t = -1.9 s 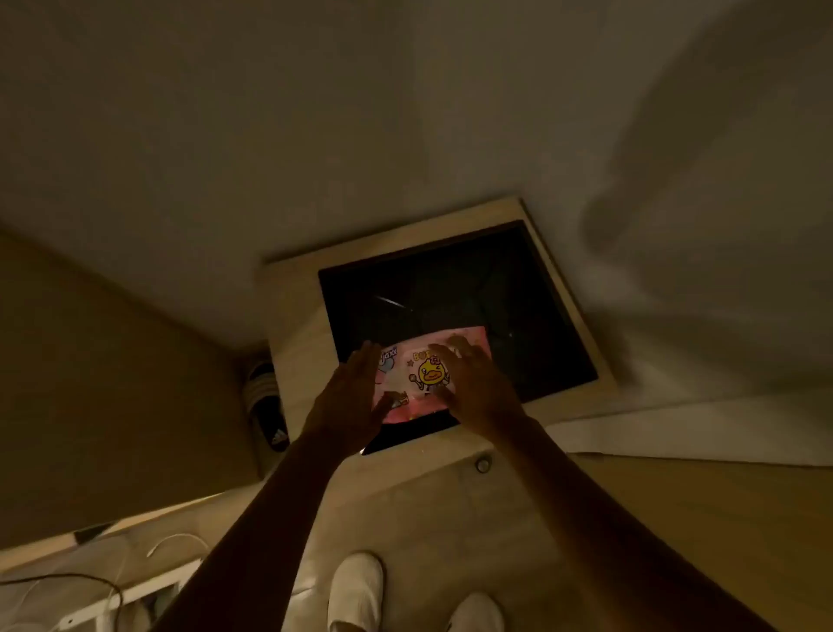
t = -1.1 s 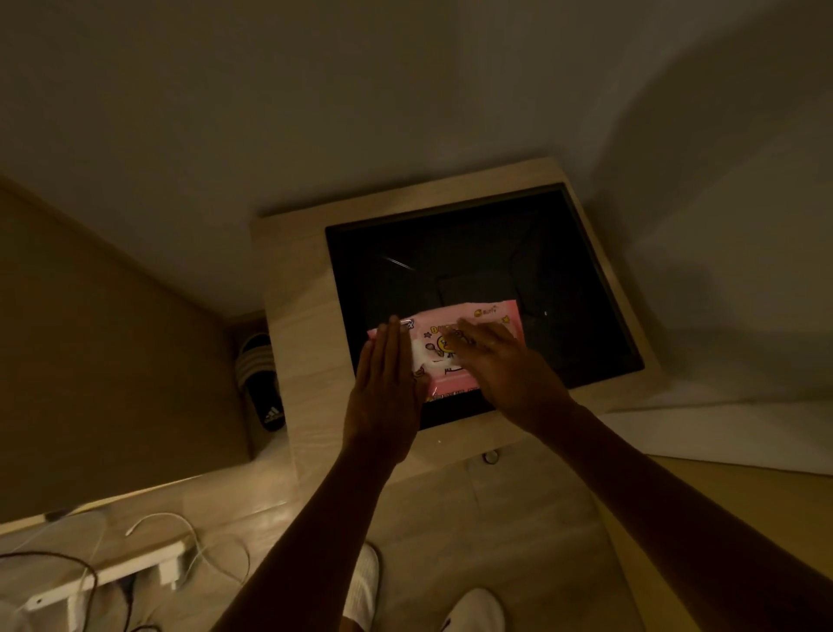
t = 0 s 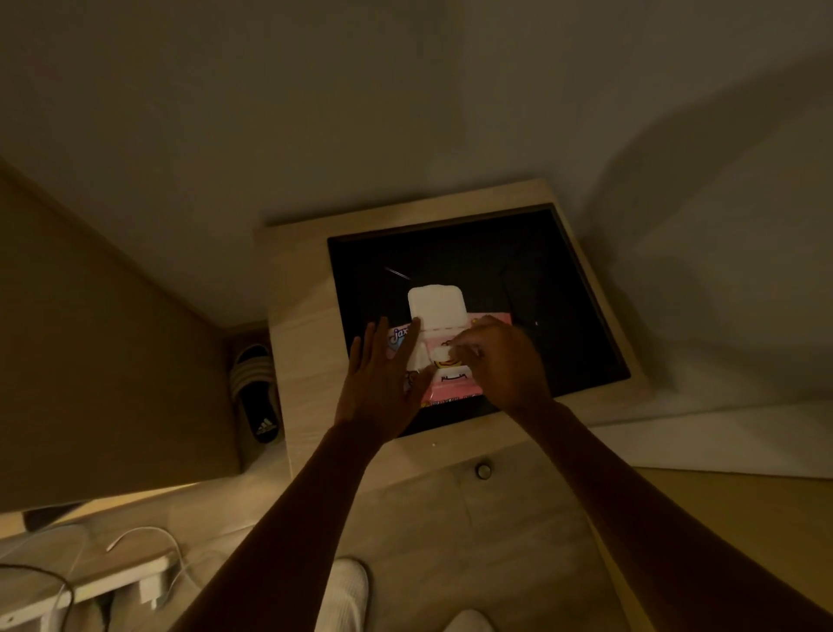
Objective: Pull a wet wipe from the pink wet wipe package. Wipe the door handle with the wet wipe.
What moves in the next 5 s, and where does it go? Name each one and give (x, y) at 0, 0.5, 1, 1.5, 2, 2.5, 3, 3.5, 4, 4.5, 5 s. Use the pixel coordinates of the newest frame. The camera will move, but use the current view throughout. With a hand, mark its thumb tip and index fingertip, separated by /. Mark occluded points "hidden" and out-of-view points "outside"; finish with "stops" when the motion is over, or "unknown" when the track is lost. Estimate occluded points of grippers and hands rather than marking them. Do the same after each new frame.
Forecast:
white wet wipe: hidden (477, 310) (592, 329) hidden hidden hidden hidden hidden hidden hidden hidden
left hand: (433, 368)/(412, 318) (434, 371)/(411, 317) (542, 338)/(502, 300) unknown
right hand: (456, 346)/(450, 347) (496, 310)/(496, 315) (679, 349)/(674, 339) unknown

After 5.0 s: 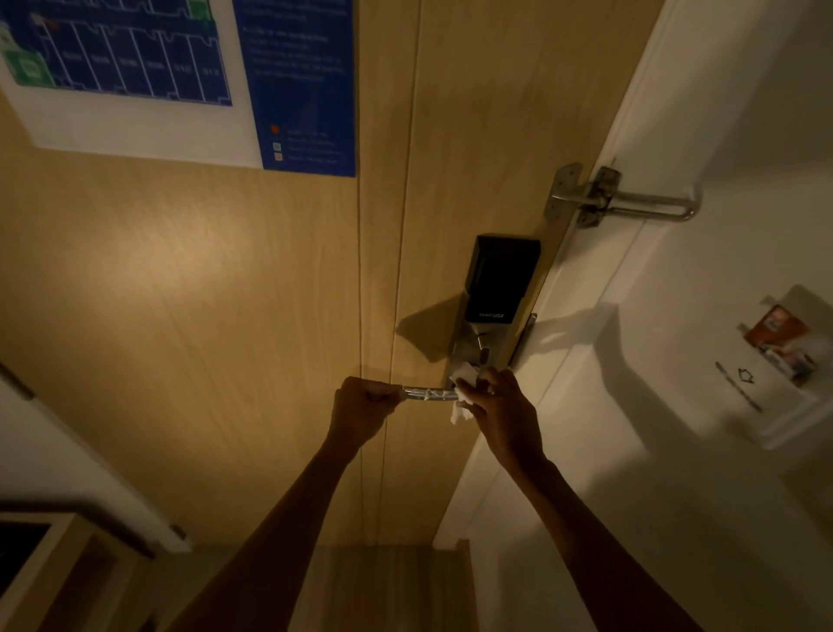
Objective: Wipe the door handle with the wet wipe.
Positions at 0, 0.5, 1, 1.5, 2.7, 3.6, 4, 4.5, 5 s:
white wet wipe: (465, 391) (464, 398) (448, 406) (443, 407) (443, 410) (430, 408) (443, 409) (439, 409) (409, 398)
right hand: (459, 407)/(457, 382) (457, 400)/(459, 384) (445, 404)/(443, 380) (446, 400)/(445, 382) (443, 393)/(440, 375) (423, 404)/(423, 388) (434, 397)/(435, 390) (434, 401)/(432, 385) (408, 406)/(412, 391)

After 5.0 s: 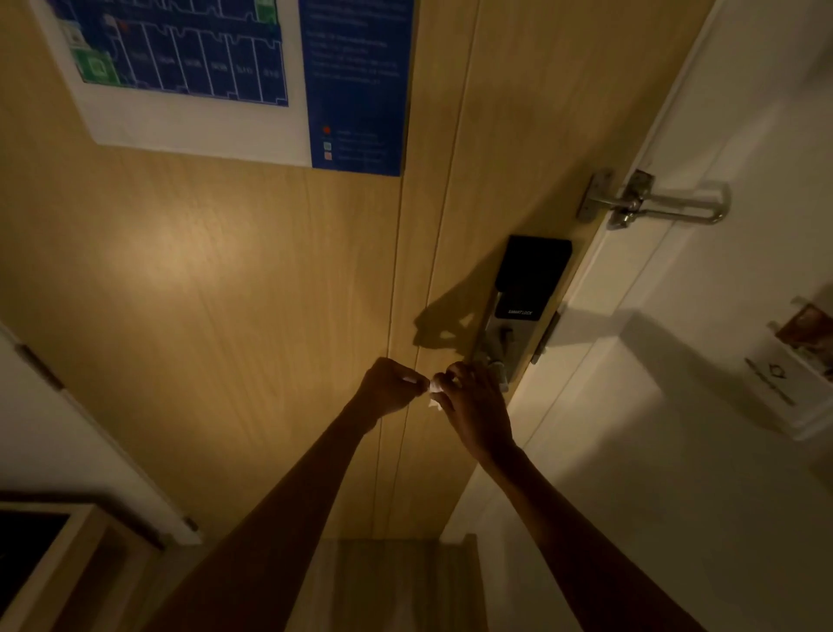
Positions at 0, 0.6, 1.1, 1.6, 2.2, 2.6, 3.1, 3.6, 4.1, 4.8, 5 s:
white wet wipe: (436, 392) (444, 400) (470, 400) (494, 396) (498, 400) (495, 399) (502, 388) (499, 382) (486, 385) (471, 390) (466, 390)
left hand: (424, 385)/(423, 382) (426, 377)/(424, 385) (426, 378)/(426, 388) (427, 379)/(434, 390) (427, 371)/(431, 384) (436, 374)/(433, 387) (439, 379)/(436, 385) (439, 382)/(436, 385) (431, 382)/(432, 385) (429, 368)/(430, 388) (417, 358)/(429, 391)
right hand: (435, 400)/(439, 385) (446, 402)/(447, 381) (470, 403)/(470, 383) (486, 403)/(486, 377) (508, 385)/(511, 371) (505, 398)/(504, 376) (494, 398)/(495, 377) (500, 394)/(500, 380) (483, 397)/(484, 380) (468, 389)/(467, 373) (460, 396)/(460, 381)

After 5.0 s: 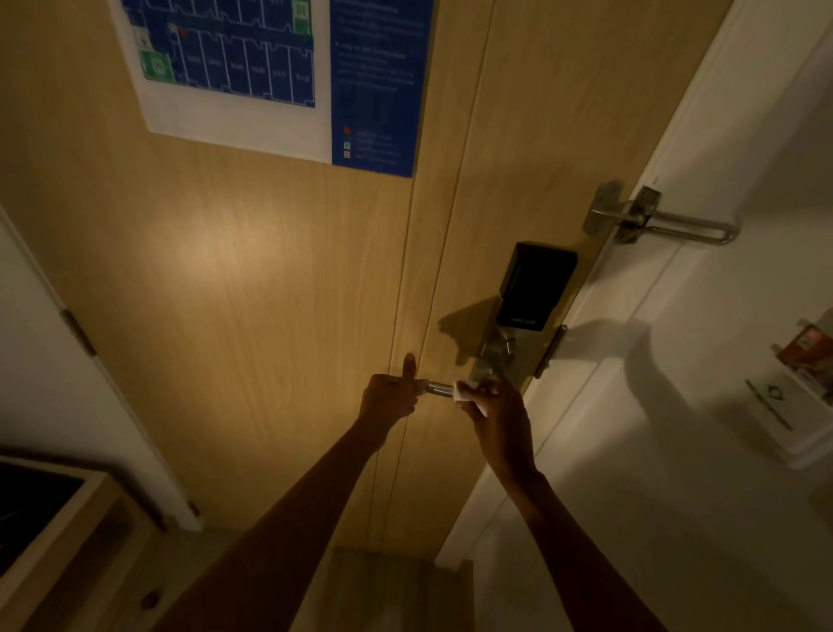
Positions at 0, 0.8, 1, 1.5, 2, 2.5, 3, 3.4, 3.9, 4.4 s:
white wet wipe: (463, 394) (461, 394) (478, 395) (492, 401) (458, 394) (472, 395) (442, 389) (441, 393) (441, 391) (445, 399)
left hand: (417, 356)/(427, 391) (412, 351)/(428, 390) (415, 351)/(428, 389) (418, 351)/(428, 389) (409, 343)/(428, 383) (409, 347)/(429, 386) (395, 345)/(426, 385) stops
right hand: (457, 399)/(459, 385) (461, 411)/(463, 385) (478, 415)/(479, 387) (483, 406)/(487, 385) (455, 411)/(455, 393) (468, 410)/(469, 393) (440, 400)/(443, 386) (435, 391)/(444, 384) (441, 402)/(446, 389) (437, 388)/(444, 382)

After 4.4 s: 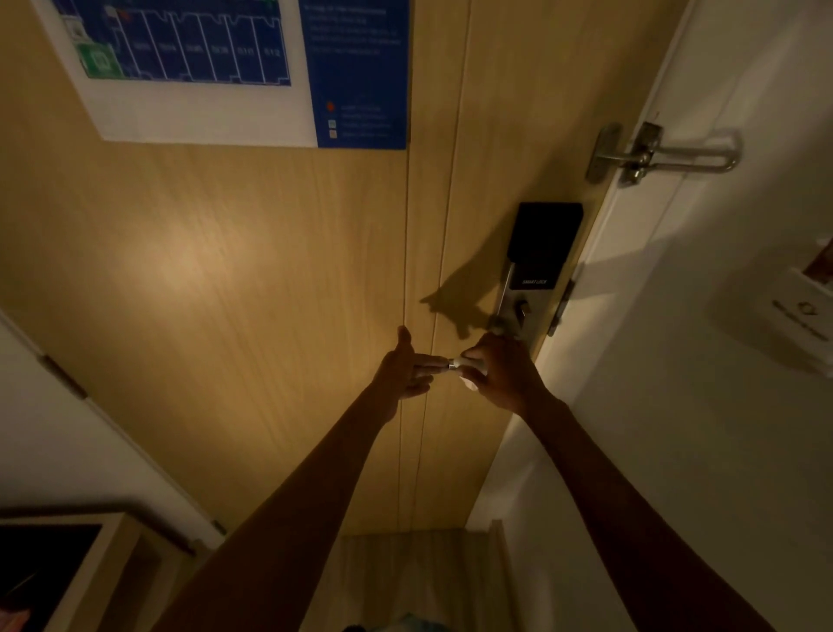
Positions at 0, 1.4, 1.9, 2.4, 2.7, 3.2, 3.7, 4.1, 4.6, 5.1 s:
white wet wipe: (467, 374) (515, 364) (527, 364) (528, 375) (524, 373) (520, 378) (507, 374) (499, 375) stops
left hand: (404, 330)/(446, 364) (413, 322)/(449, 363) (412, 324)/(449, 363) (414, 322)/(452, 364) (417, 323)/(452, 364) (419, 323)/(453, 364) (423, 322)/(451, 364) (425, 321)/(452, 364) stops
right hand: (457, 364)/(462, 357) (512, 373)/(514, 352) (524, 336)/(524, 344) (528, 345)/(531, 349) (518, 360)/(520, 354) (515, 367)/(520, 356) (512, 371)/(519, 367) (511, 374)/(509, 371) stops

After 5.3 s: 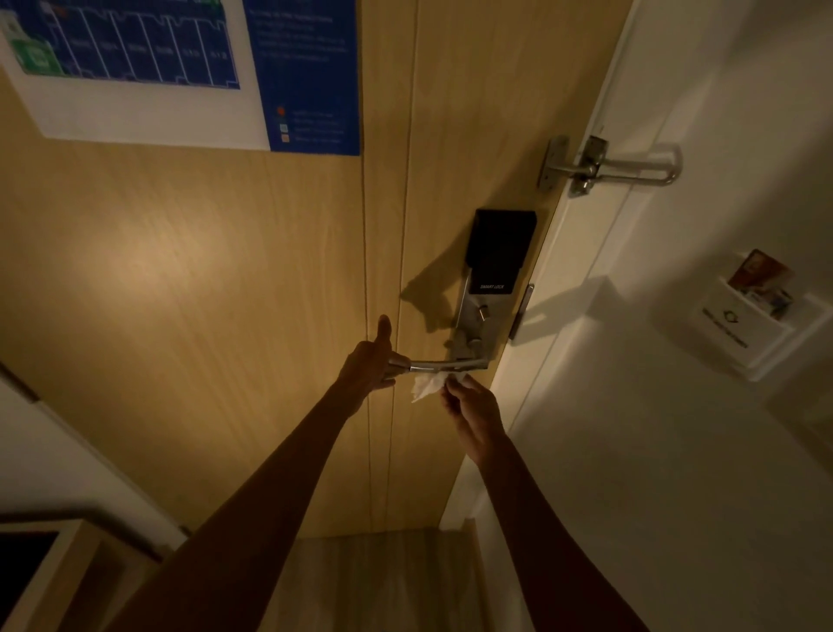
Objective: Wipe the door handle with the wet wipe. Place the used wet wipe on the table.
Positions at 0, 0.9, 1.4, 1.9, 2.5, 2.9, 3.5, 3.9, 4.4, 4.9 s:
white wet wipe: (433, 383) (490, 371) (463, 365) (450, 367) (439, 368) (449, 367) (426, 369) (461, 365) (429, 369) (352, 397)
left hand: (385, 320)/(411, 365) (388, 321)/(411, 363) (379, 332)/(410, 366) (379, 335)/(411, 365) (380, 330)/(413, 366) (378, 330)/(414, 367) (373, 339)/(412, 366) (369, 338)/(411, 367) (351, 337)/(413, 366) (230, 398)/(302, 410)
right hand: (445, 382)/(441, 377) (492, 362)/(499, 358) (462, 371)/(463, 354) (449, 370)/(451, 357) (444, 379)/(440, 360) (454, 378)/(450, 359) (434, 383)/(428, 361) (462, 382)/(461, 361) (435, 381)/(430, 359) (347, 390)/(344, 373)

